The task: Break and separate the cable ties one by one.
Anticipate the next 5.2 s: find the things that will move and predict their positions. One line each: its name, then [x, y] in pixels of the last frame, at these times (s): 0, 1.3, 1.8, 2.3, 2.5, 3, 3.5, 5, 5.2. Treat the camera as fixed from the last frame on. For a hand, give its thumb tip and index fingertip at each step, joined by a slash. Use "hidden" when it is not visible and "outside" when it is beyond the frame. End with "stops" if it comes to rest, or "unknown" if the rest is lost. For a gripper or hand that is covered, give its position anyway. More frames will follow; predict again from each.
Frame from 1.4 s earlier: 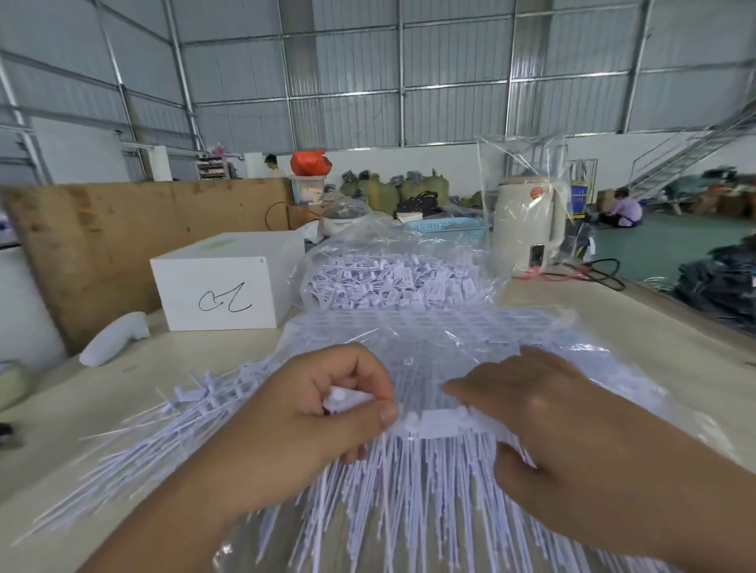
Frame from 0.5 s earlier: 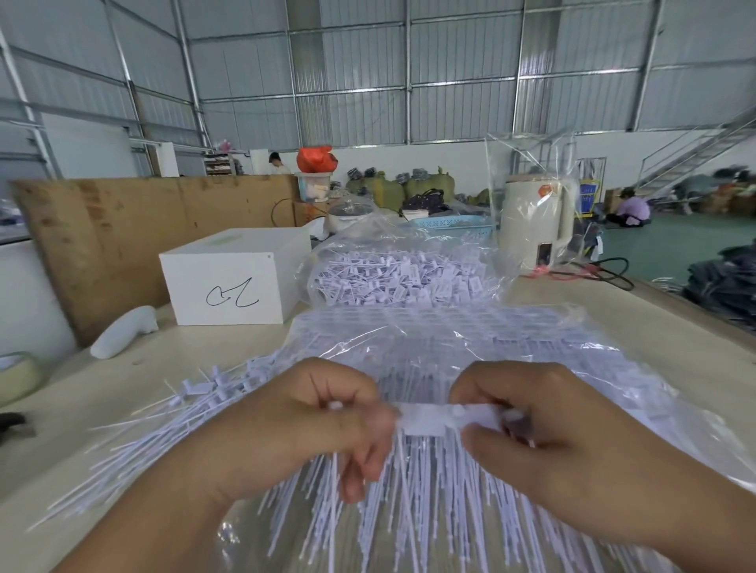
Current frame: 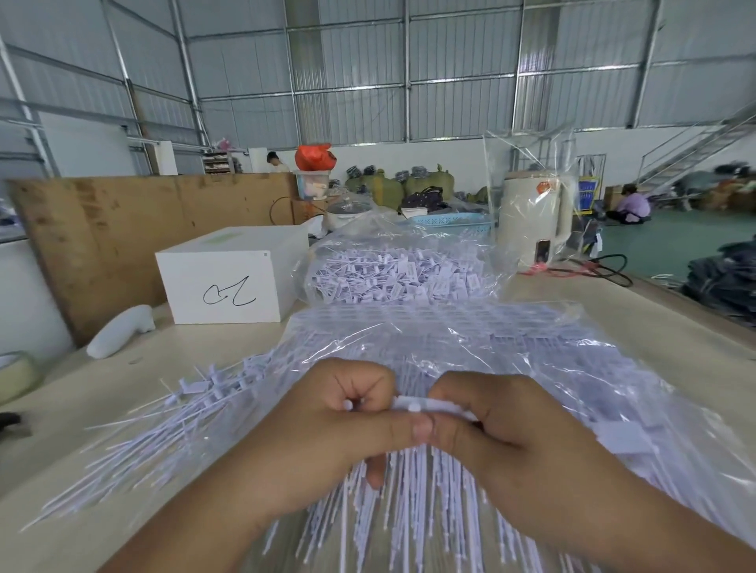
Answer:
bunch of white cable ties: [352, 413] [359, 421] [362, 389] [299, 364] [368, 423] [373, 422] [359, 444] [346, 430] [352, 432]
row of joined white cable ties: [431, 408] [448, 415] [439, 380] [501, 313] [416, 408] [443, 418] [438, 418] [486, 341] [423, 407]
left hand: [426, 429]/[348, 432] [424, 444]/[386, 473] [404, 341]/[368, 403] [310, 290]/[310, 346] [395, 346]/[402, 401] [404, 399]/[435, 393] [383, 398]/[436, 393] [383, 388]/[320, 414] [399, 388]/[365, 417]
right hand: [410, 413]/[444, 426] [428, 438]/[466, 439] [410, 395]/[451, 404] [476, 329]/[490, 358] [381, 442]/[391, 439] [419, 444]/[425, 403] [421, 446]/[433, 401] [467, 327]/[485, 381] [428, 390]/[441, 430]

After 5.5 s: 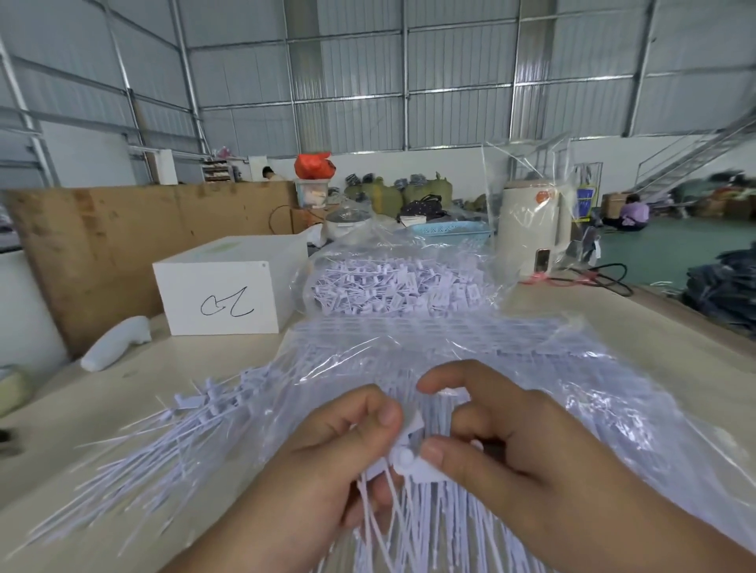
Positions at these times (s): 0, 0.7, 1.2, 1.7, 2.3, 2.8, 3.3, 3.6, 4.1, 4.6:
bunch of white cable ties: [378, 467] [382, 459] [368, 447] [351, 429] [372, 450] [386, 453] [373, 451] [364, 425] [350, 417] [387, 468]
row of joined white cable ties: [430, 466] [461, 458] [473, 467] [440, 411] [438, 437] [468, 452] [452, 419] [433, 393] [511, 375] [467, 453]
left hand: [409, 421]/[383, 454] [442, 500]/[428, 468] [418, 459]/[411, 466] [421, 452]/[362, 459] [418, 444]/[391, 472] [433, 463]/[448, 438] [443, 513]/[404, 458] [423, 452]/[381, 427] [395, 429]/[386, 415] [427, 498]/[458, 466]
right hand: [420, 447]/[414, 396] [418, 454]/[412, 392] [435, 500]/[438, 454] [422, 403]/[451, 422] [419, 450]/[430, 450] [412, 473]/[420, 424] [432, 430]/[497, 465] [411, 377]/[446, 427] [470, 381]/[495, 379] [411, 473]/[436, 450]

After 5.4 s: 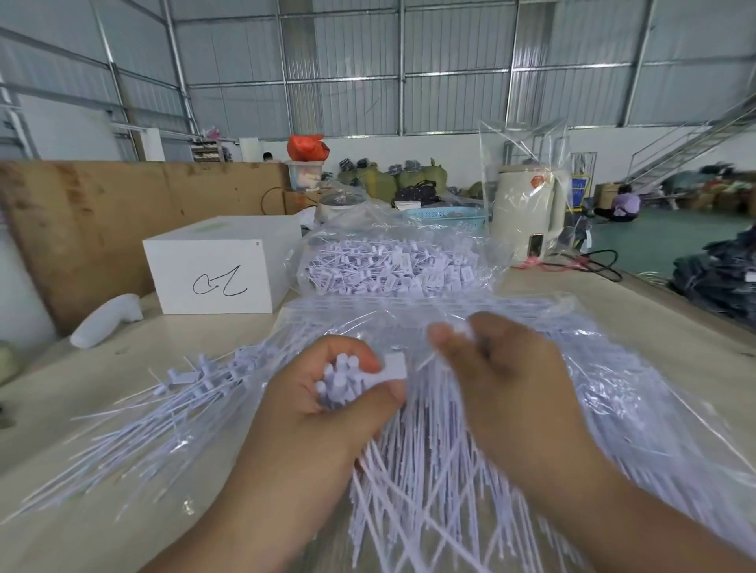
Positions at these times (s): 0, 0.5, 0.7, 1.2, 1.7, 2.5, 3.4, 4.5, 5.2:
bunch of white cable ties: [347, 390] [363, 397] [367, 408] [366, 438] [359, 404] [384, 415] [368, 431] [374, 418] [380, 415]
row of joined white cable ties: [463, 333] [443, 414] [445, 401] [442, 438] [442, 403] [489, 311] [439, 433] [435, 418] [450, 419]
left hand: [411, 396]/[383, 375] [421, 422]/[421, 389] [423, 449]/[424, 405] [396, 491]/[416, 462] [408, 425]/[408, 414] [450, 439]/[424, 426] [404, 468]/[415, 454] [404, 456]/[422, 434] [420, 459]/[428, 433]
right hand: [427, 323]/[463, 380] [395, 446]/[396, 326] [408, 437]/[411, 302] [383, 486]/[376, 400] [410, 419]/[464, 433] [455, 310]/[497, 370] [391, 466]/[430, 451] [407, 453]/[397, 331] [402, 457]/[388, 342]

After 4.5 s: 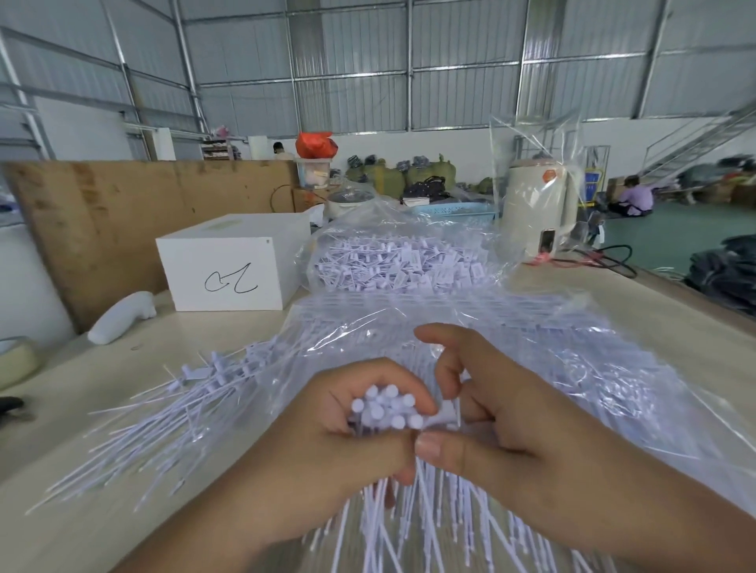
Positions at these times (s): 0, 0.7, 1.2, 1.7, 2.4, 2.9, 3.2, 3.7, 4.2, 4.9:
bunch of white cable ties: [385, 416] [390, 413] [343, 378] [385, 419] [381, 441] [385, 401] [387, 427] [386, 437] [378, 394] [384, 373]
row of joined white cable ties: [446, 416] [461, 418] [454, 427] [447, 434] [448, 441] [474, 359] [467, 411] [456, 436] hidden hidden
left hand: [415, 454]/[433, 432] [431, 457]/[439, 431] [384, 394]/[383, 374] [426, 461]/[431, 440] [433, 482]/[433, 466] [451, 432]/[436, 421] [428, 469]/[443, 445] [405, 474]/[444, 444] [412, 412]/[416, 384] [465, 408]/[473, 423]

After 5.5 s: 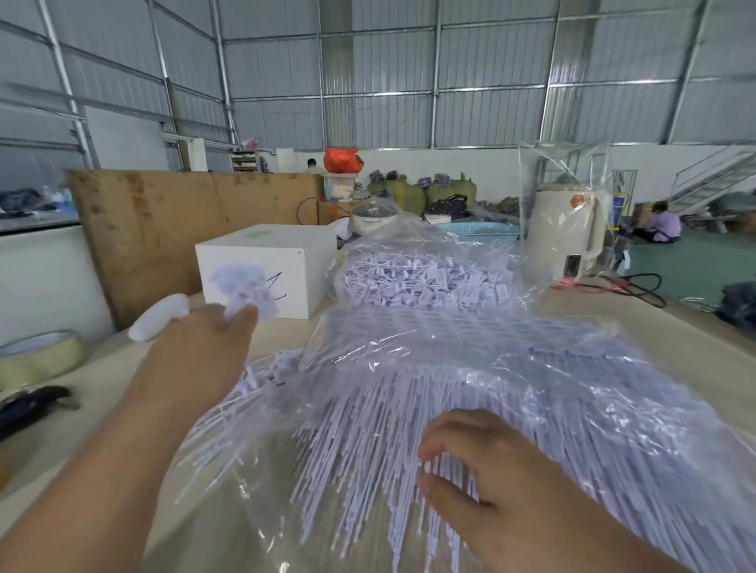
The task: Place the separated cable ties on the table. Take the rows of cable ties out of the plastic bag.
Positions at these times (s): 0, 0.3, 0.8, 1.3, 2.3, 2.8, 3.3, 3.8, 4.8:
bunch of white cable ties: [240, 305] [270, 360] [220, 397] stops
clear plastic bag of cable tie rows: [496, 372] [496, 372] [508, 365] [514, 360] [490, 361] [488, 361] [490, 357] [494, 350] [491, 362]
left hand: [249, 301]/[239, 335] [290, 368]/[265, 363] [444, 422]/[442, 419] [378, 409]/[367, 392] [398, 395]/[381, 421] [386, 380]/[379, 384] [357, 397]/[372, 351] [360, 396]/[357, 335] [361, 367]/[368, 335]
right hand: [409, 463]/[400, 445] [432, 459]/[423, 411] [463, 399]/[472, 343] [460, 403]/[462, 363] [438, 436]/[453, 376] [450, 421]/[464, 370] [410, 397]/[436, 381] [377, 371]/[400, 348] [482, 354]/[491, 364]

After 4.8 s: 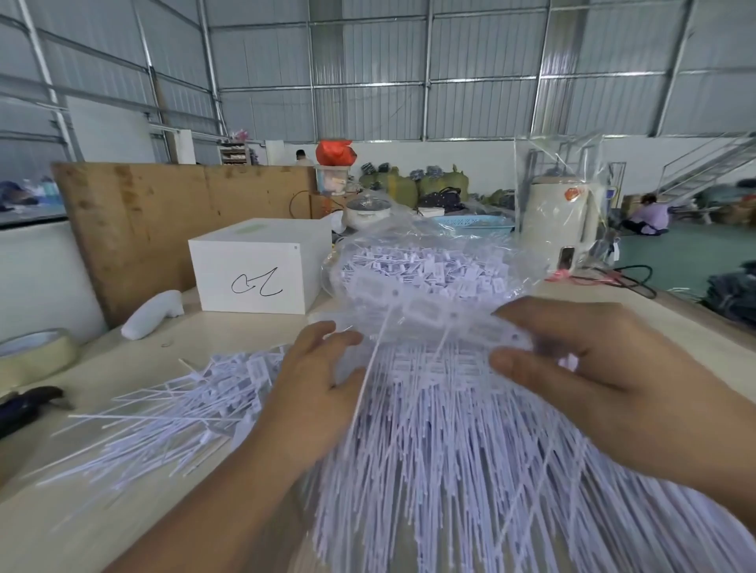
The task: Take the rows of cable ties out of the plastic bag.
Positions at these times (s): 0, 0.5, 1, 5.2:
row of joined white cable ties: [437, 317] [487, 410] [474, 407] [458, 357]
clear plastic bag of cable tie rows: [490, 354] [547, 364] stops
left hand: [361, 362]/[367, 330] [484, 395]/[483, 314] [460, 410]/[475, 378] [401, 353]/[400, 356]

